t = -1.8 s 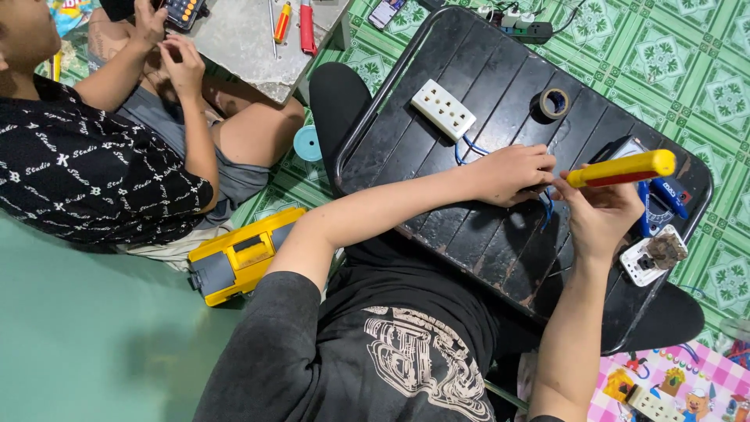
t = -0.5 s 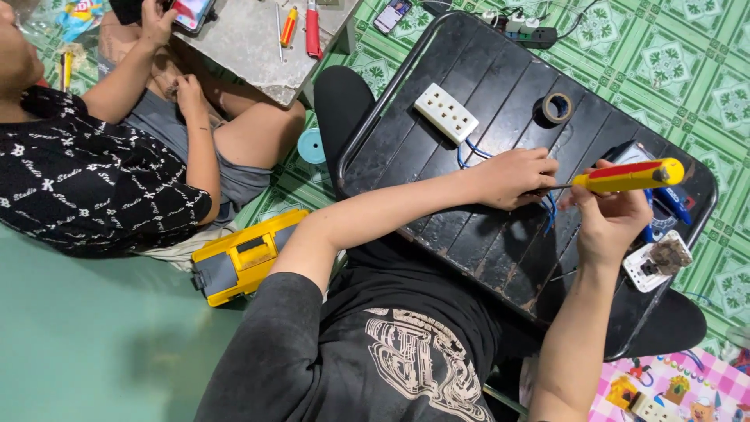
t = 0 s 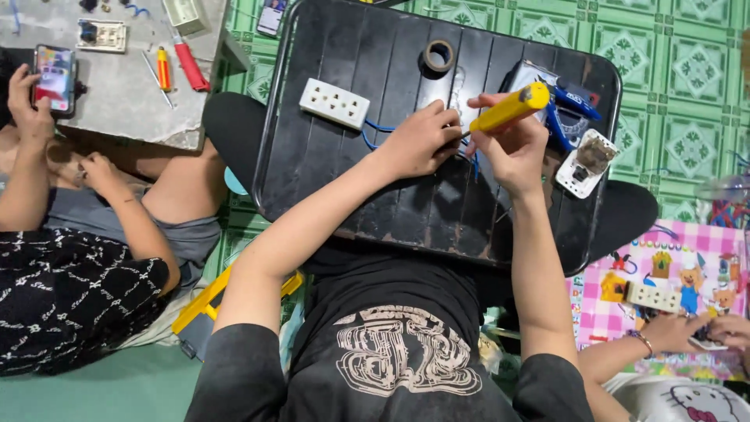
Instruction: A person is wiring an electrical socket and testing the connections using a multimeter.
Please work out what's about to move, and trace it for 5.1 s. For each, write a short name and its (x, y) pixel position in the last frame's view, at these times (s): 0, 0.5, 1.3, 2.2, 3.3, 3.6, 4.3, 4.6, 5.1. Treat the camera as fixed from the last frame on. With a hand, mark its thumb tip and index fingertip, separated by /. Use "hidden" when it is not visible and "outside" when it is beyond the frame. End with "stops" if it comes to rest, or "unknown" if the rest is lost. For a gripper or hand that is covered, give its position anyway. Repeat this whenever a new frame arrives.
yellow and red screwdriver: (502, 113) (496, 119) (501, 118) (484, 115) (496, 109) (492, 111) (575, 94) (513, 115) (534, 107)
black breaker switch with blue wires: (452, 145) (451, 146) (451, 146) (449, 147) (448, 148) (449, 147) (435, 130) (432, 124) (438, 127)
left hand: (458, 150)/(451, 146) (457, 148)/(449, 147) (455, 144)/(448, 145) (458, 146)/(448, 146) (454, 149)/(446, 149) (456, 150)/(448, 147) (456, 134)/(451, 127) (457, 122)/(461, 119) (456, 133)/(461, 118)
right hand: (473, 128)/(482, 97) (467, 136)/(473, 111) (473, 129)/(492, 102) (469, 135)/(482, 99) (459, 125)/(500, 94) (469, 130)/(486, 93) (547, 102)/(560, 79) (479, 127)/(488, 127) (495, 115)/(510, 114)

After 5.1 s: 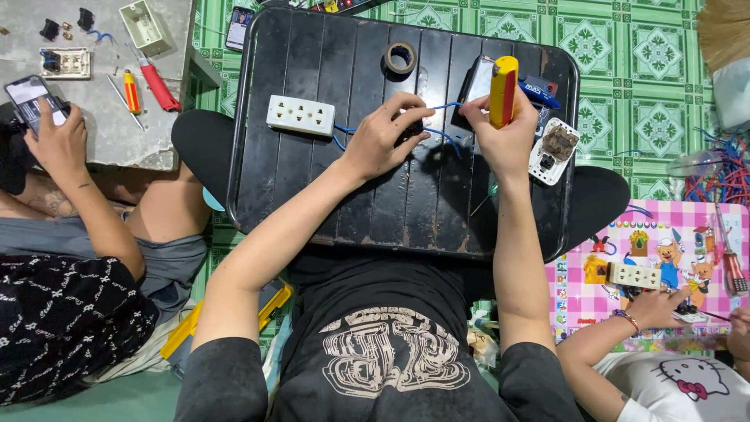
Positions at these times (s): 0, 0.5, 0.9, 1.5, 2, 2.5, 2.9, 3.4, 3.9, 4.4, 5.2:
yellow and red screwdriver: (502, 96) (491, 106) (501, 105) (500, 108) (504, 103) (542, 89) (548, 100) (545, 106) (554, 108) (555, 110) (524, 90)
black breaker switch with blue wires: (410, 124) (410, 121) (411, 124) (415, 139) (415, 140) (413, 138) (415, 138) (417, 136) (418, 139) (421, 141) (409, 138)
left hand: (428, 128)/(431, 114) (426, 123)/(430, 88) (427, 128)/(434, 94) (429, 139)/(447, 104) (429, 141)/(445, 107) (425, 151)/(433, 90) (425, 155)/(431, 86) (420, 154)/(436, 86) (423, 154)/(445, 100) (426, 154)/(444, 101) (413, 148)/(417, 98)
right hand: (465, 108)/(479, 106) (453, 123)/(474, 108) (466, 104)/(479, 102) (463, 98)/(473, 102) (464, 109)/(484, 123) (502, 92)/(507, 88) (546, 98)/(529, 96) (537, 102)/(523, 106) (550, 102)/(534, 104) (553, 103)/(536, 103) (513, 98)/(510, 82)

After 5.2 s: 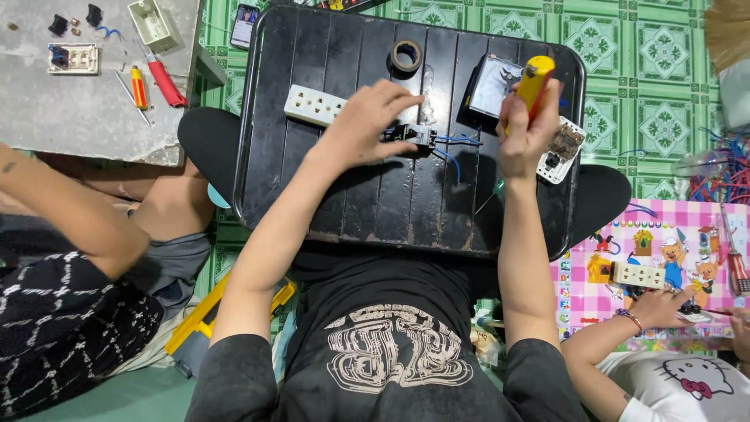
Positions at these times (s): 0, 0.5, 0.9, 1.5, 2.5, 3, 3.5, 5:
yellow and red screwdriver: (530, 89) (470, 115) (459, 107) (429, 127) (422, 127) (442, 122) stops
white three-outlet socket: (316, 107) (316, 107) (316, 107) (298, 99) (321, 100) (333, 102) (333, 102) (318, 175)
black breaker switch with blue wires: (414, 136) (419, 136) (423, 141) (413, 155) (413, 155) (417, 168) (430, 157) (463, 249)
left hand: (418, 146)/(423, 96) (404, 135)/(402, 106) (400, 151)/(420, 124) (386, 88)/(377, 79) (393, 106)/(386, 86) (409, 179)/(410, 155) (416, 169)/(416, 145) (325, 214)/(324, 171)
right hand: (519, 97)/(516, 81) (454, 123)/(473, 100) (461, 120)/(469, 78) (439, 140)/(436, 122) (416, 185)/(443, 164) (435, 140)/(453, 142) (424, 180)/(445, 148) (448, 258)/(468, 231)

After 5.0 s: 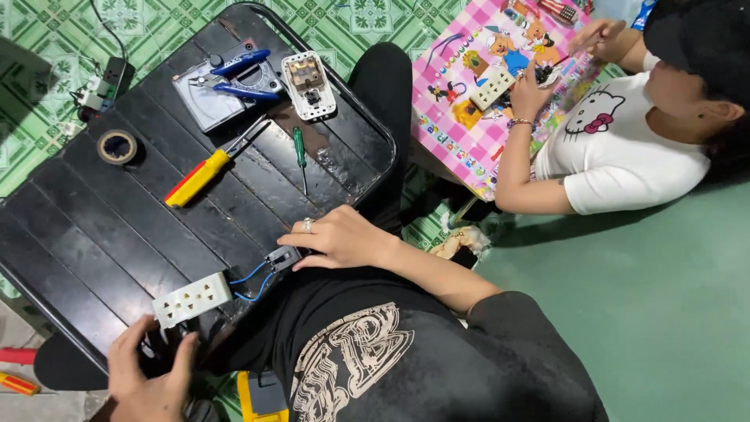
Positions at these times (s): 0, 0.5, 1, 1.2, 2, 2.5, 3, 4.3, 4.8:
white three-outlet socket: (192, 300) (185, 294) (194, 289) (194, 287) (150, 280) (157, 281) (157, 282) (156, 284) (161, 274)
black breaker switch with blue wires: (285, 257) (279, 246) (276, 240) (269, 236) (230, 238) (230, 238) (230, 238) (230, 238) (248, 238)
white faceplate with exposed components: (308, 86) (308, 86) (308, 86) (308, 86) (308, 86) (299, 94) (260, 178) (254, 191) (250, 193)
left hand: (192, 338)/(145, 319) (223, 305)/(146, 292) (213, 294)/(159, 295) (206, 289)/(153, 295) (189, 294)/(122, 298) (196, 292)/(134, 297) (192, 292)/(135, 296) (195, 293)/(138, 296) (195, 277)/(124, 284)
right hand: (296, 267)/(282, 237) (286, 258)/(280, 232) (281, 252)/(278, 224) (279, 246)/(269, 224) (303, 138)/(285, 114) (297, 119)/(309, 100) (270, 186)/(277, 188) (265, 179)/(260, 179) (230, 254)/(209, 251)

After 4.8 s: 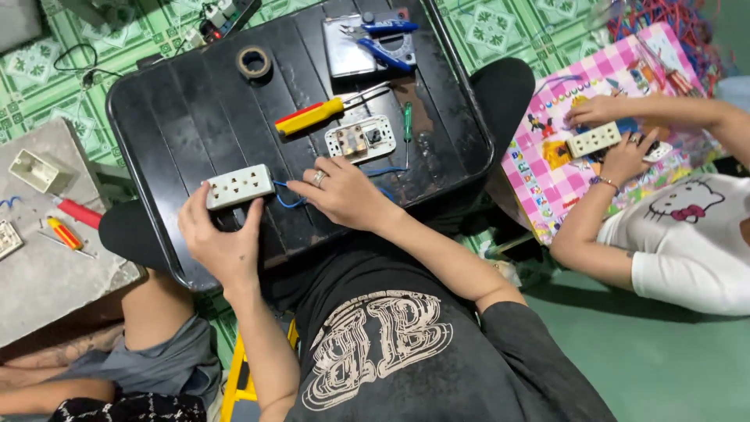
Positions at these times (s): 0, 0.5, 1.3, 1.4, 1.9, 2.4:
white three-outlet socket: (239, 186) (217, 196) (184, 204) (176, 206) (172, 187) (180, 189)
black breaker switch with blue wires: (332, 186) (327, 195) (281, 187) (262, 167) (212, 101) (208, 109)
analog multimeter: (369, 46) (369, 46) (370, 64) (369, 66) (368, 63) (396, 96)
blue-handled cutting pliers: (381, 39) (381, 39) (382, 61) (381, 63) (381, 59) (412, 100)
left hand: (265, 202)/(208, 182) (298, 208)/(296, 195) (271, 201)/(249, 196) (255, 186)/(234, 182) (227, 124)/(210, 130) (360, 171)/(356, 129)
right hand: (306, 194)/(293, 184) (323, 144)/(317, 107) (375, 93)/(366, 29) (375, 93)/(365, 30) (373, 91)/(371, 35) (387, 146)/(398, 68)

